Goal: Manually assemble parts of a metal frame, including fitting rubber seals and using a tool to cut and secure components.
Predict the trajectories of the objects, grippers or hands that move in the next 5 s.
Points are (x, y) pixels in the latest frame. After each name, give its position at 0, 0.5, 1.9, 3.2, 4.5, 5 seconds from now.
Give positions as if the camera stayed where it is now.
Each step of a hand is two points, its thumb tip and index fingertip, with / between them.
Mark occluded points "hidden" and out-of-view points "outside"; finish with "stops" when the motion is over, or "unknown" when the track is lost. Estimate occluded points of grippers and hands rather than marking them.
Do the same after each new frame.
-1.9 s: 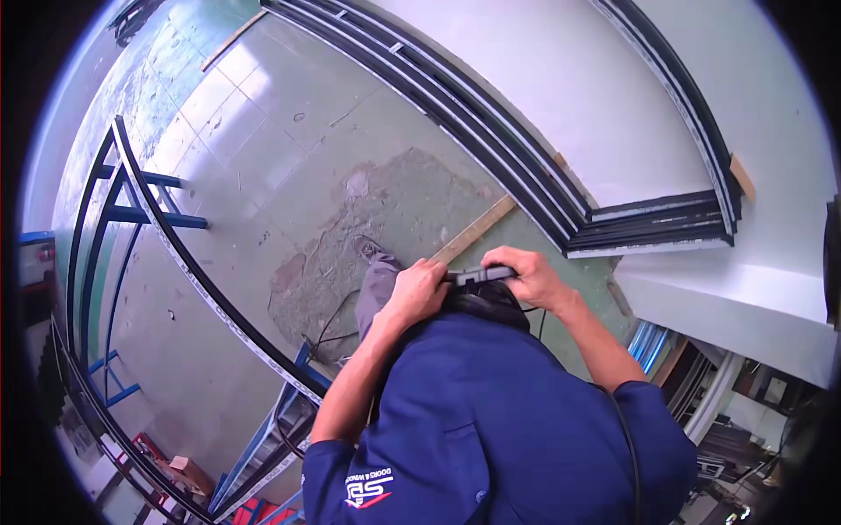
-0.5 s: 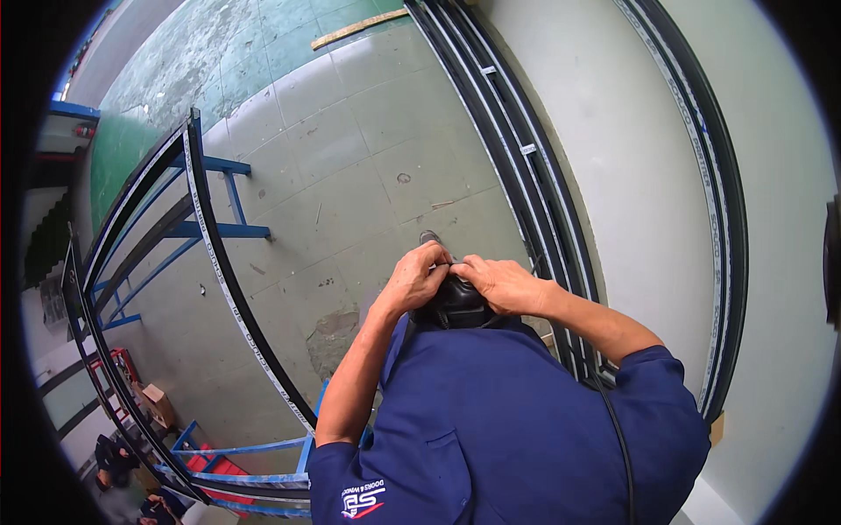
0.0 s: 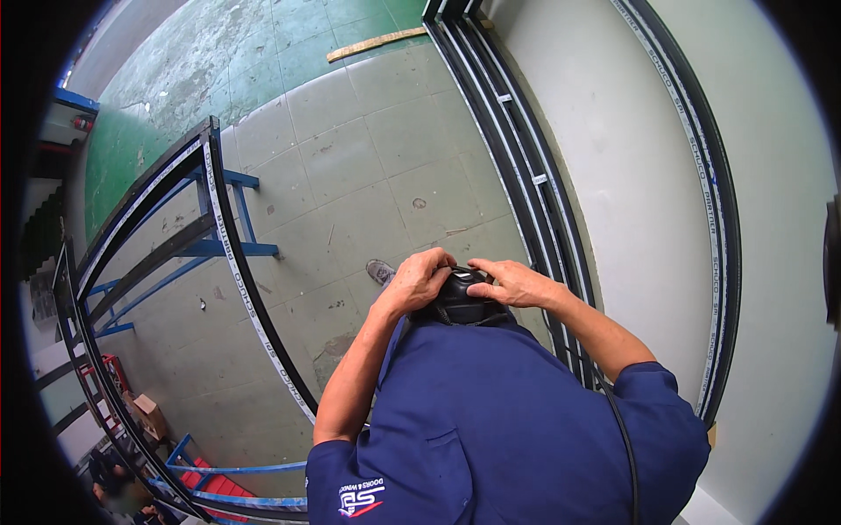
left hand: (446, 272)/(449, 265) (390, 264)/(399, 258) (348, 139)/(353, 131) (335, 169)/(334, 178) (295, 222)/(294, 225) (319, 410)/(318, 409)
right hand: (472, 294)/(472, 265) (425, 273)/(437, 267) (369, 145)/(351, 125) (325, 154)/(324, 159) (280, 127)/(280, 131) (249, 289)/(243, 291)

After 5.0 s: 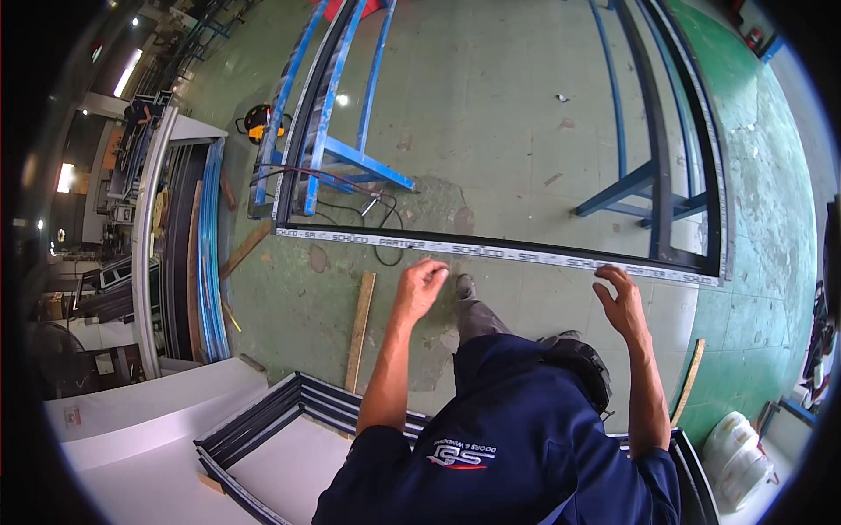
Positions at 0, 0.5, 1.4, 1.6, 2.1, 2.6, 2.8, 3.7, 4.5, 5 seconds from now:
black rubber seal strip: (506, 243) (506, 243) (399, 238) (383, 235) (368, 229) (358, 228) (359, 231) (353, 228) (345, 224) (342, 229)
left hand: (443, 272)/(443, 267) (332, 232)/(333, 223) (333, 228)/(317, 244) (327, 233)/(320, 248) (324, 230)/(326, 240) (323, 230)/(324, 241) unknown
right hand: (597, 286)/(597, 274) (436, 240)/(439, 236) (415, 235)/(421, 230) (400, 237)/(408, 231) (386, 230)/(393, 225) (372, 229)/(379, 225) (374, 231)/(379, 226) (359, 230)/(367, 230) (345, 225)/(355, 229) (353, 227)/(360, 227)

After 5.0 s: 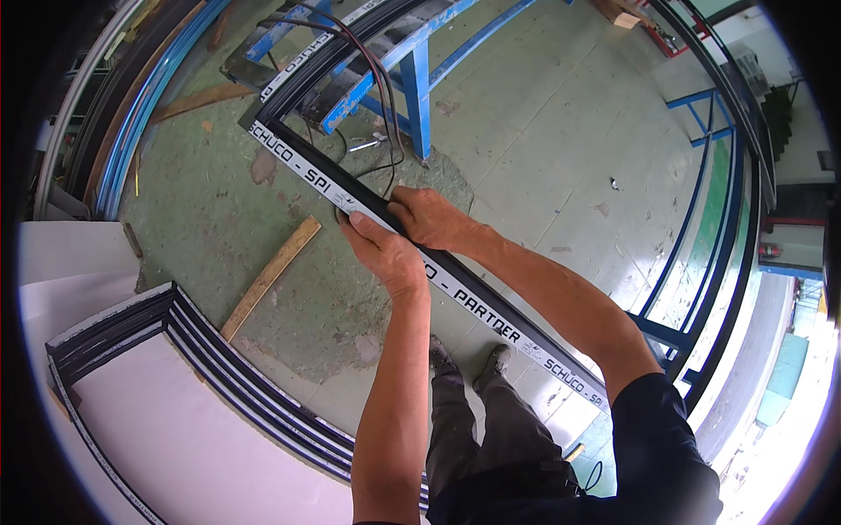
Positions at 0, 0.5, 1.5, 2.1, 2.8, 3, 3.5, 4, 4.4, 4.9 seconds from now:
black rubber seal strip: (389, 211) (402, 215) (382, 208) (365, 196) (368, 204) (389, 221) (424, 242) (419, 243) (447, 269) (447, 258)
left hand: (352, 214)/(351, 203) (355, 216)/(352, 208) (356, 213)/(354, 206) (359, 212)/(353, 203) (360, 211)/(352, 204) (352, 210)/(346, 205) (347, 206)/(355, 206) (338, 201)/(343, 201) stops
right hand: (394, 209)/(400, 212) (402, 218)/(402, 217) (375, 199)/(393, 199) (351, 184)/(365, 183) (343, 174)/(359, 174) (360, 194)/(376, 193) (433, 252)/(448, 250) (373, 205)/(388, 208) (416, 233)/(425, 233) (421, 228)/(428, 229)

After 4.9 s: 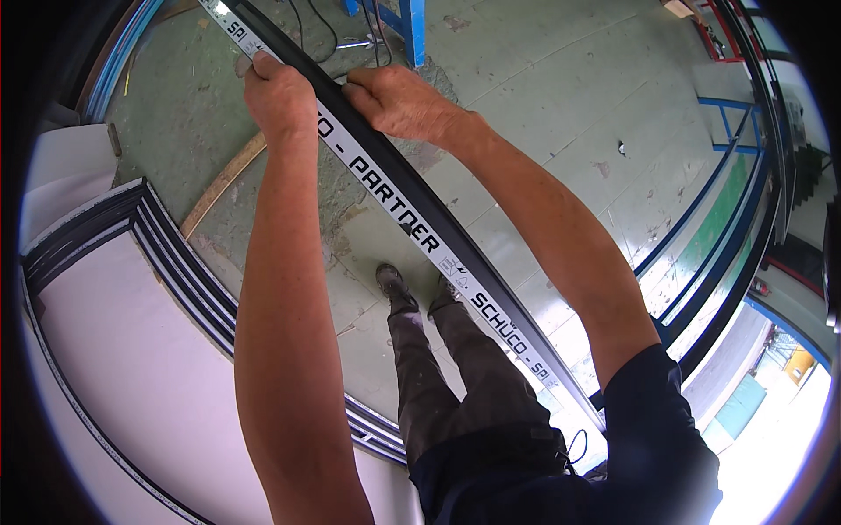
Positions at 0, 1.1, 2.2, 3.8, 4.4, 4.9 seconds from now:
black rubber seal strip: (374, 139) (379, 165) (398, 180) (427, 206) (444, 227) (413, 191)
right hand: (345, 95)/(359, 101) (356, 123)/(380, 125) (367, 131)/(391, 135) (449, 229)/(474, 234) (475, 262)/(498, 264) (434, 214)/(459, 218)

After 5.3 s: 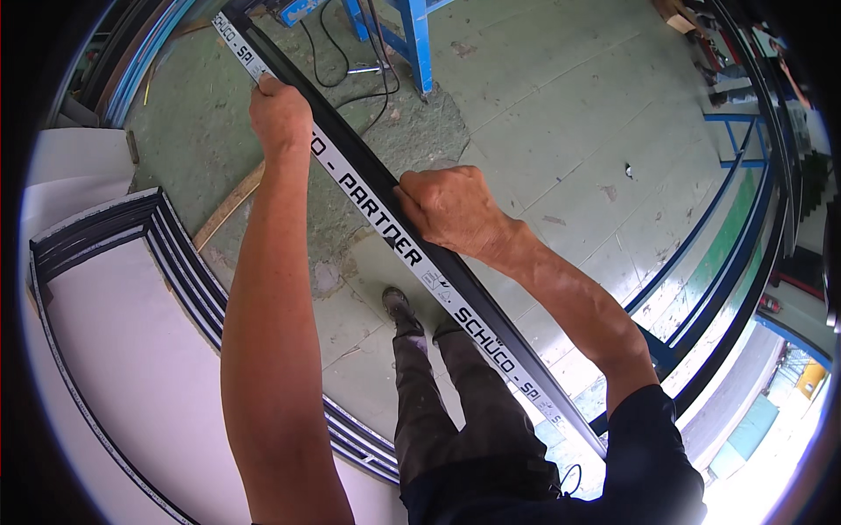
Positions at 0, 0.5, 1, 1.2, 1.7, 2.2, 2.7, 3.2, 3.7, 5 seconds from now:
black rubber seal strip: (389, 184) (434, 234) (427, 225) (404, 211) (350, 153) (392, 193) (399, 196) (397, 182) (418, 215) (442, 267)
left hand: (262, 73)/(275, 85) (261, 68)/(273, 82) (263, 67)/(276, 80) (255, 76)/(269, 81) (263, 83)/(277, 89) (269, 72)/(283, 84) (270, 82)/(286, 88) (273, 70)/(298, 83) (265, 75)/(285, 88) (343, 122)/(339, 127)
right hand: (401, 195)/(424, 200) (453, 254)/(475, 257) (445, 243)/(472, 249) (372, 105)/(372, 157) (267, 59)/(290, 82) (331, 108)/(352, 143) (376, 91)/(369, 143) (311, 87)/(336, 114) (420, 207)/(429, 209) (586, 400)/(563, 406)

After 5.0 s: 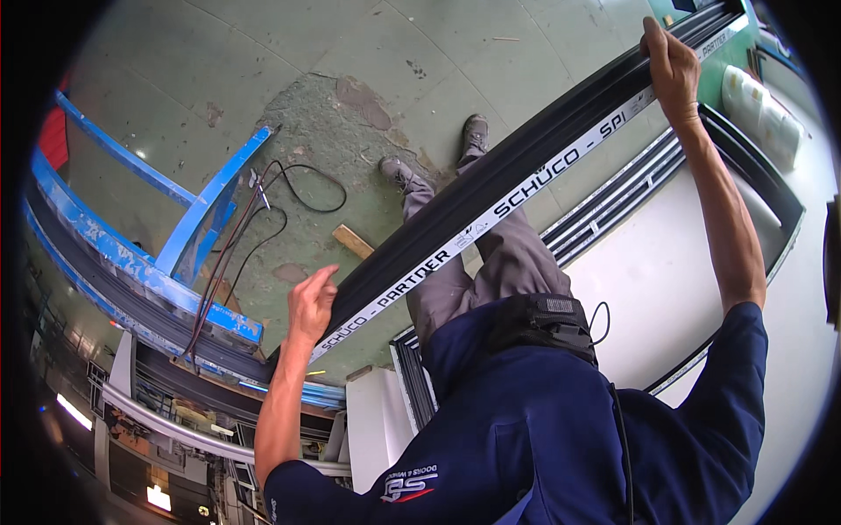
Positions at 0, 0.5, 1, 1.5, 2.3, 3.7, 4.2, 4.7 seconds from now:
black rubber seal strip: (453, 199) (448, 179) (480, 130) (472, 110) (474, 71) (411, 198) stops
left hand: (332, 283)/(333, 266) (381, 252)/(378, 223) (438, 191)/(440, 180) (547, 105)/(532, 109) (582, 73)/(573, 60) (578, 86)/(552, 59) (309, 354)/(301, 354) (291, 350)/(280, 355)
right hand: (650, 28)/(648, 49) (643, 22)/(652, 65) (627, 22)/(630, 46) (631, 26)/(641, 63) (619, 31)/(629, 61) (625, 54)/(625, 41) (642, 29)/(637, 34) (293, 282)/(288, 275)

